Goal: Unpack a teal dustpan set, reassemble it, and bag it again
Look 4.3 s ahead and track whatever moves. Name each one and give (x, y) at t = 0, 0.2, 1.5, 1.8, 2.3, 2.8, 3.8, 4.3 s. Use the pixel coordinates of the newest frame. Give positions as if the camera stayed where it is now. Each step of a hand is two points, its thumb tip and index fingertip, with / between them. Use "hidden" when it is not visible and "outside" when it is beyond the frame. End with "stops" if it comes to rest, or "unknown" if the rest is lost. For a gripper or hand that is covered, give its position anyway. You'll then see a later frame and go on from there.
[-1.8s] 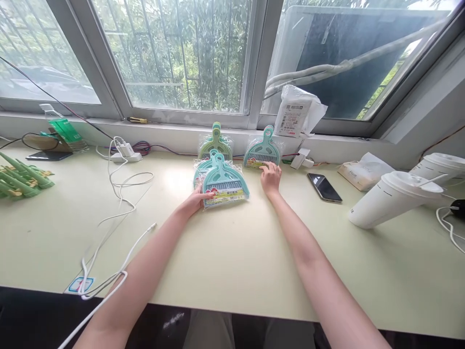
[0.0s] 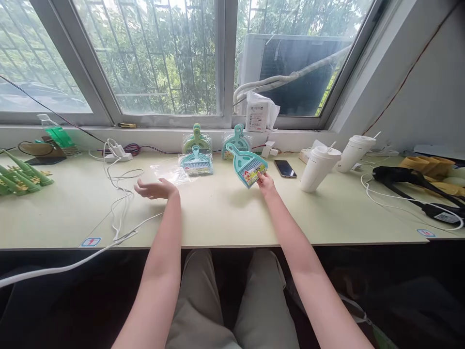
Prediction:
teal dustpan: (248, 166) (239, 168) (230, 180) (232, 174) (208, 176) (219, 191) (247, 186) (250, 191)
small teal brush: (248, 166) (240, 168) (232, 186) (234, 177) (251, 173) (266, 185) (244, 185) (250, 191)
colorful paper label: (254, 174) (246, 177) (294, 185) stops
clear plastic bag: (179, 179) (170, 181) stops
right hand: (256, 171)/(260, 170) (249, 173)/(251, 170) (235, 172)/(233, 173) (237, 172)/(237, 171) (255, 160)/(256, 164) (255, 183)/(257, 181) (243, 185)/(243, 185) (241, 189)/(241, 186)

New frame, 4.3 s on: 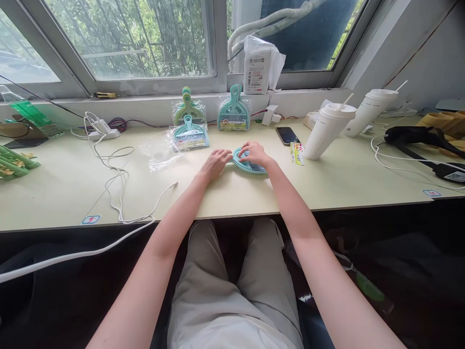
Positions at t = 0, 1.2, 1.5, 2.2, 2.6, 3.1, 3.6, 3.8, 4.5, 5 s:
teal dustpan: (248, 163) (226, 150) (218, 148) (217, 151) (217, 151) (212, 147) (213, 149) (214, 148) (220, 146) (220, 144)
small teal brush: (248, 163) (226, 151) (217, 151) (216, 152) (216, 152) (213, 147) (214, 149) (214, 148) (218, 145) (219, 143)
colorful paper label: (296, 153) (296, 153) (248, 150) (241, 155) (236, 158) (248, 144) (251, 152) (246, 156) (230, 146) (228, 150)
left hand: (223, 162)/(234, 161) (218, 154)/(217, 148) (210, 151)/(207, 147) (208, 150)/(206, 150) (208, 150)/(206, 150) (211, 152)/(202, 145) (211, 153)/(204, 145) (211, 153)/(204, 145) (220, 153)/(213, 142) (219, 155)/(210, 140)
right hand: (238, 161)/(238, 158) (268, 138)/(275, 132) (248, 151)/(248, 153) unknown

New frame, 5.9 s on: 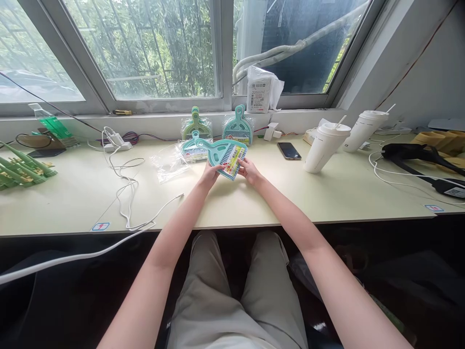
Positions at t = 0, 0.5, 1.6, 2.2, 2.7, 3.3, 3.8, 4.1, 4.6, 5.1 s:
teal dustpan: (227, 157) (230, 157) (232, 164) (229, 165) (228, 164) (228, 154) (229, 150) (230, 147) (234, 146) (231, 151)
small teal brush: (226, 156) (229, 156) (231, 163) (228, 164) (226, 163) (227, 153) (229, 150) (230, 147) (234, 146) (231, 152)
colorful paper label: (234, 162) (238, 159) (240, 164) (237, 164) (235, 164) (236, 158) (236, 158) (238, 155) (241, 155) (235, 163)
clear plastic bag: (170, 167) (170, 167) (182, 168) (178, 166) (198, 154) (200, 147) (223, 146) (226, 144) (233, 145) (231, 150)
left hand: (225, 167)/(217, 151) (212, 157)/(206, 151) (199, 174)/(203, 161) (198, 167)/(197, 151) (208, 167)/(214, 149) (202, 150)/(200, 147) (223, 157)/(226, 153) (228, 160)/(232, 157) (234, 162)/(240, 162) (227, 164)/(226, 158)
right hand: (236, 158)/(236, 157) (238, 160)/(239, 158) (241, 164)/(242, 161) (238, 166)/(238, 162) (235, 164)/(236, 161) (235, 159)/(238, 156) (236, 158)/(242, 155) (237, 155)/(242, 151) (240, 154)/(245, 150) (245, 153)/(245, 153)

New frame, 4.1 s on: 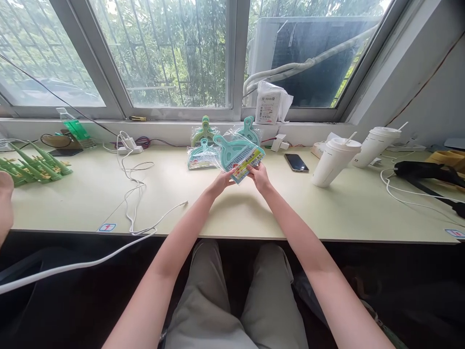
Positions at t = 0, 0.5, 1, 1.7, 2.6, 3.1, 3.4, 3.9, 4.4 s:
left hand: (236, 169)/(239, 166) (242, 172)/(247, 172) (235, 173)/(233, 167) (234, 171)/(232, 163) (236, 171)/(236, 162) (236, 171)/(235, 162) (237, 170)/(237, 163) (236, 170)/(233, 161) (244, 174)/(249, 173)

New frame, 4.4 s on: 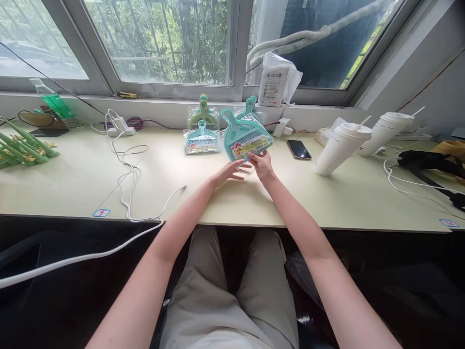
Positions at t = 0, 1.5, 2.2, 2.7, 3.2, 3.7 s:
teal dustpan: (245, 138) (243, 140) (228, 145) (240, 148) (247, 143) (250, 139)
small teal brush: (245, 137) (243, 140) (228, 144) (240, 147) (247, 143) (250, 139)
colorful paper label: (249, 146) (245, 151) (232, 151) (242, 158) (246, 156) (248, 150)
clear plastic bag: (245, 139) (243, 142) (229, 147) (240, 151) (247, 146) (250, 140)
left hand: (244, 160)/(250, 159) (236, 158)/(231, 145) (220, 156)/(218, 149) (232, 162)/(230, 155) (243, 167)/(227, 142) (234, 153)/(236, 153)
right hand: (247, 152)/(255, 144) (250, 153)/(250, 149) (255, 158)/(252, 149) (255, 153)/(255, 153) (256, 154)/(263, 151) (260, 153)/(268, 151)

